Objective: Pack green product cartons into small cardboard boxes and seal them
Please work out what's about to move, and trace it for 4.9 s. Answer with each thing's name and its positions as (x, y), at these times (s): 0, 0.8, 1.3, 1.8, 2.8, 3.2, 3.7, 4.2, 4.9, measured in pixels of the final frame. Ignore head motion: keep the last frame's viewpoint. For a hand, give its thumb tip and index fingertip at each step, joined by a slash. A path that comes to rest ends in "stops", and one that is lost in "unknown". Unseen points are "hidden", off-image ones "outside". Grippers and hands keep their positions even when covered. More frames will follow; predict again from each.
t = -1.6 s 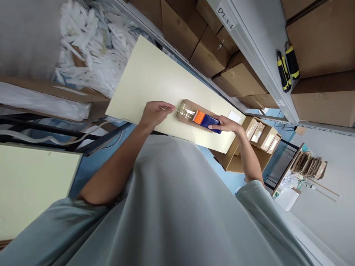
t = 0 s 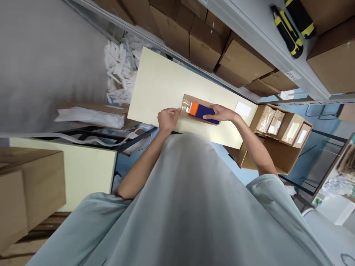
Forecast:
small brown cardboard box: (195, 104) (195, 104) (195, 104) (195, 104) (195, 104) (195, 104) (195, 104) (200, 110) (199, 110)
orange and blue tape dispenser: (204, 112) (204, 111) (210, 113) (241, 123) (231, 116) (251, 34) outside outside outside
left hand: (179, 109)/(178, 110) (181, 103)/(180, 103) (181, 103)/(179, 103) (179, 104)/(179, 103) (188, 105)/(182, 97) (242, 79)/(250, 57) (223, 65)/(224, 39) (190, 109)/(182, 100) (183, 104)/(185, 102)
right hand: (200, 119)/(208, 117) (198, 118)/(202, 116) (202, 120)/(205, 117) (240, 130)/(243, 129) (229, 120)/(232, 120) (246, 60)/(248, 51) outside (206, 115)/(218, 109) (214, 113)/(215, 110)

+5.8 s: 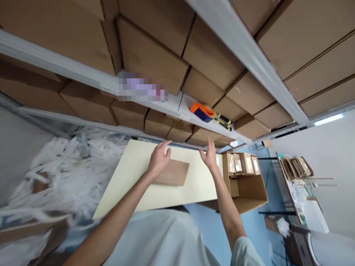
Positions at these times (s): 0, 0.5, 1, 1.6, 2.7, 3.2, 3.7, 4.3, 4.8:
orange and blue tape dispenser: (202, 112) (200, 111) (201, 121) (211, 174) (214, 187) (222, 190) (219, 189) (202, 183) (196, 178)
left hand: (169, 149)/(172, 142) (187, 138)/(191, 133) (194, 165)/(194, 160) (207, 189)/(206, 184) (219, 195)/(220, 195) (228, 212)/(240, 200) unknown
right hand: (200, 147)/(206, 138) (202, 117)/(204, 112) (201, 131)/(202, 125) (211, 185)/(203, 180) (215, 198)/(213, 193) (223, 199)/(221, 196) (219, 197)/(219, 196) (202, 190)/(205, 186) (195, 184)/(198, 179)

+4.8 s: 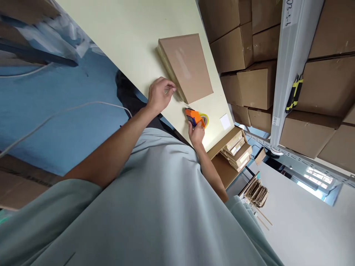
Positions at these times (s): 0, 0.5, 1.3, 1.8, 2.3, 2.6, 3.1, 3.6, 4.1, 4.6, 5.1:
small brown cardboard box: (185, 68) (185, 68) (188, 67) (190, 70) (194, 76) (185, 75) (185, 76) (181, 80) (178, 83) (168, 78) (179, 87)
orange and blue tape dispenser: (196, 118) (193, 122) (181, 121) (210, 134) (199, 124) (192, 117) (187, 120) (176, 122) (201, 114) (193, 115) (186, 127)
left hand: (172, 84)/(174, 89) (182, 89)/(177, 87) (183, 90)/(178, 83) (184, 92)/(176, 85) (183, 92)/(175, 83) (171, 79)/(167, 61) (214, 88)/(203, 81) (194, 104)/(197, 91) (189, 111)/(191, 90) (190, 98)/(192, 83) (182, 117)/(184, 109)
right hand: (190, 122)/(196, 121) (186, 125)/(193, 124) (173, 125)/(178, 124) (205, 135)/(207, 137) unknown

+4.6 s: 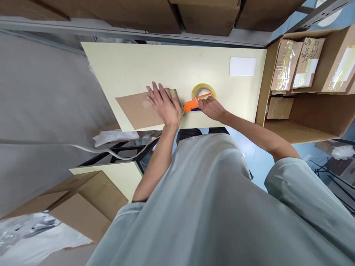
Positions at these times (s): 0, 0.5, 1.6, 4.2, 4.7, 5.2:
small brown cardboard box: (148, 109) (158, 105) (151, 106) (168, 98) (171, 100) (190, 93)
orange and blue tape dispenser: (199, 100) (206, 114) (196, 69) hidden hidden hidden
left hand: (175, 98)/(162, 83) (189, 116)/(187, 106) (190, 114)/(189, 102) (157, 94)/(155, 90) (152, 104)/(155, 99) (180, 113)/(173, 101)
right hand: (204, 104)/(199, 102) (210, 116)/(203, 113) (188, 81)/(194, 75) (191, 94)/(198, 95) (191, 102)/(197, 96) (211, 112)/(210, 99)

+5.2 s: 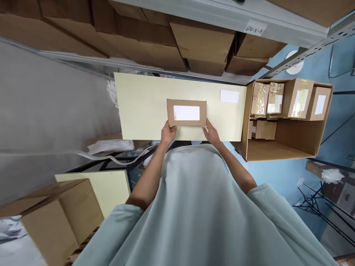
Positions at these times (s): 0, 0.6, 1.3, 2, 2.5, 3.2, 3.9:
white label with yellow corner mark: (230, 96) (230, 96) (229, 97) (216, 94) (214, 95) (215, 96) (216, 98)
left hand: (177, 128)/(173, 119) (217, 104)/(214, 94) (220, 104)/(217, 96) (208, 90)/(206, 93) (208, 93)/(207, 96) (209, 93)/(209, 95) (211, 95)/(210, 100)
right hand: (203, 128)/(203, 118) (234, 101)/(235, 99) (236, 98)/(232, 100) (224, 99)/(221, 96) (220, 94)/(217, 93) stops

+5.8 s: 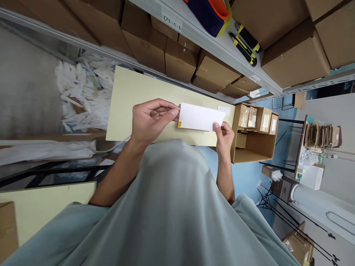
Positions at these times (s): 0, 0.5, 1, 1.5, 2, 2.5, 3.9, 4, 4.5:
white label with yellow corner mark: (201, 117) (215, 119) (218, 119) (212, 120) (207, 120) (203, 117) (216, 116) (217, 116) (212, 118)
left hand: (182, 112)/(177, 110) (201, 115)/(196, 114) (205, 117)/(199, 116) (198, 117)/(194, 116) (192, 115)/(186, 115) (189, 111)/(183, 112) (199, 110)/(189, 114) (195, 108)/(187, 117) (177, 101)/(172, 107)
right hand: (214, 122)/(213, 130) (226, 121)/(226, 130) (229, 121)/(229, 129) (224, 122)/(225, 131) (220, 124)/(222, 133) (215, 120)/(218, 130) (227, 118)/(227, 129) (228, 119)/(228, 129) (224, 122)/(221, 129)

